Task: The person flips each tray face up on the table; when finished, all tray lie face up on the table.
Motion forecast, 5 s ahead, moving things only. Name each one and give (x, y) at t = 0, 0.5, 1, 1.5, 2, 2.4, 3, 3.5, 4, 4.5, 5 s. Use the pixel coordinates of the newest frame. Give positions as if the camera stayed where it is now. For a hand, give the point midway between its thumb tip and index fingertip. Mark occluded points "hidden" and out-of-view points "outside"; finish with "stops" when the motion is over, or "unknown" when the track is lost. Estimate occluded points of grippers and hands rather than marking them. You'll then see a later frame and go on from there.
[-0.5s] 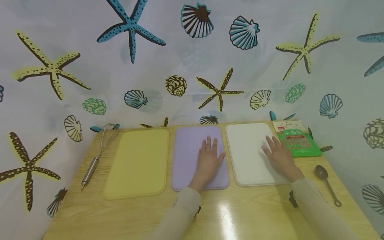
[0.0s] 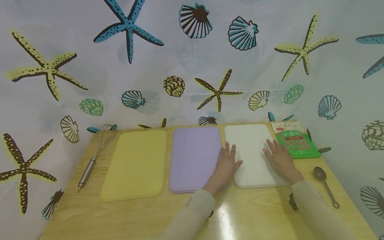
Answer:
white tray: (251, 155) (251, 155) (251, 155) (252, 155) (255, 154) (258, 154) (260, 153) (260, 151) (261, 149) stops
left hand: (223, 150) (229, 151) (228, 156) (228, 157) (228, 157) (227, 155) (226, 154) (228, 157) (234, 169) stops
right hand: (249, 142) (249, 143) (248, 144) (249, 141) (253, 138) (261, 137) (264, 139) (262, 134) (263, 132) (261, 128) (258, 125)

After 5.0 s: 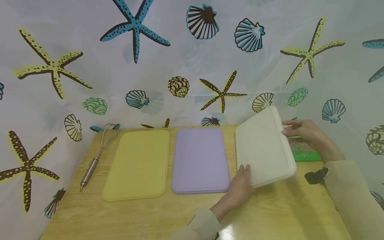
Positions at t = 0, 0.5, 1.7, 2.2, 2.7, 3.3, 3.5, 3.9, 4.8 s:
white tray: (264, 148) (262, 145) (251, 137) (248, 137) (243, 141) (242, 145) (242, 145) (243, 146) (240, 150)
left hand: (235, 172) (237, 171) (240, 157) (237, 152) (232, 144) (223, 145) (223, 145) (222, 147) (213, 151)
right hand: (262, 127) (256, 121) (236, 117) (231, 119) (225, 120) (218, 121) (217, 122) (216, 123) (236, 141)

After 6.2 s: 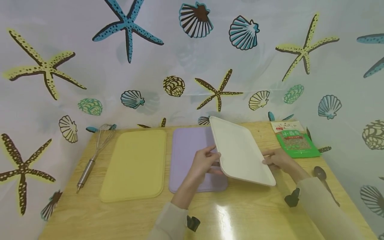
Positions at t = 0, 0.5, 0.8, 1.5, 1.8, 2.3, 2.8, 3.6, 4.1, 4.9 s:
white tray: (241, 151) (246, 155) (251, 155) (256, 153) stops
left hand: (205, 147) (207, 152) (211, 154) (215, 153) (216, 153) (216, 156) (220, 154) stops
right hand: (244, 154) (252, 155) (256, 154) (263, 151) (264, 150) (265, 147) (264, 146) (263, 146) (263, 148) (265, 151)

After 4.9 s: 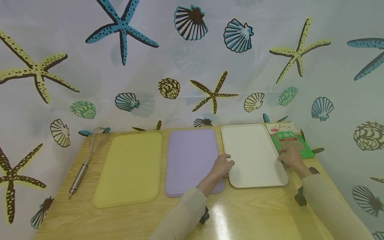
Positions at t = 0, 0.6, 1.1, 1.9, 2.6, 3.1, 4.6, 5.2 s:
left hand: (219, 155) (212, 154) (175, 153) (167, 160) (165, 162) (165, 163) (166, 162) (169, 179)
right hand: (260, 152) (257, 146) (229, 146) (195, 151) (197, 153) (199, 150) (202, 141) (200, 139)

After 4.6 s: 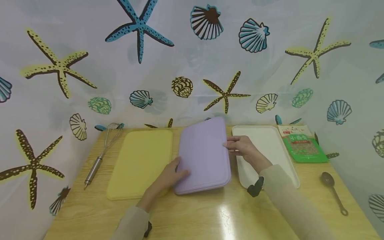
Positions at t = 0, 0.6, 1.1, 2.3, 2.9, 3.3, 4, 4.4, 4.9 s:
purple tray: (203, 156) (203, 154) (205, 152) (207, 148) (204, 146) (200, 146) (195, 147) stops
left hand: (175, 159) (179, 175) (180, 177) (188, 177) (191, 177) (189, 173) (183, 160) (180, 158) (179, 157)
right hand: (212, 140) (211, 138) (209, 134) (205, 126) (196, 123) (189, 123) (182, 122) stops

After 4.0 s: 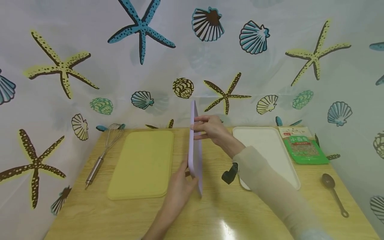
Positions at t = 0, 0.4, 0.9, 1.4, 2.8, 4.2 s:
purple tray: (196, 147) (195, 148) (195, 149) (191, 149) (197, 155) (200, 161)
left hand: (183, 160) (180, 158) (179, 158) (172, 158) (168, 155) (165, 162)
right hand: (182, 123) (180, 123) (182, 124) (200, 147) (205, 162) (213, 159)

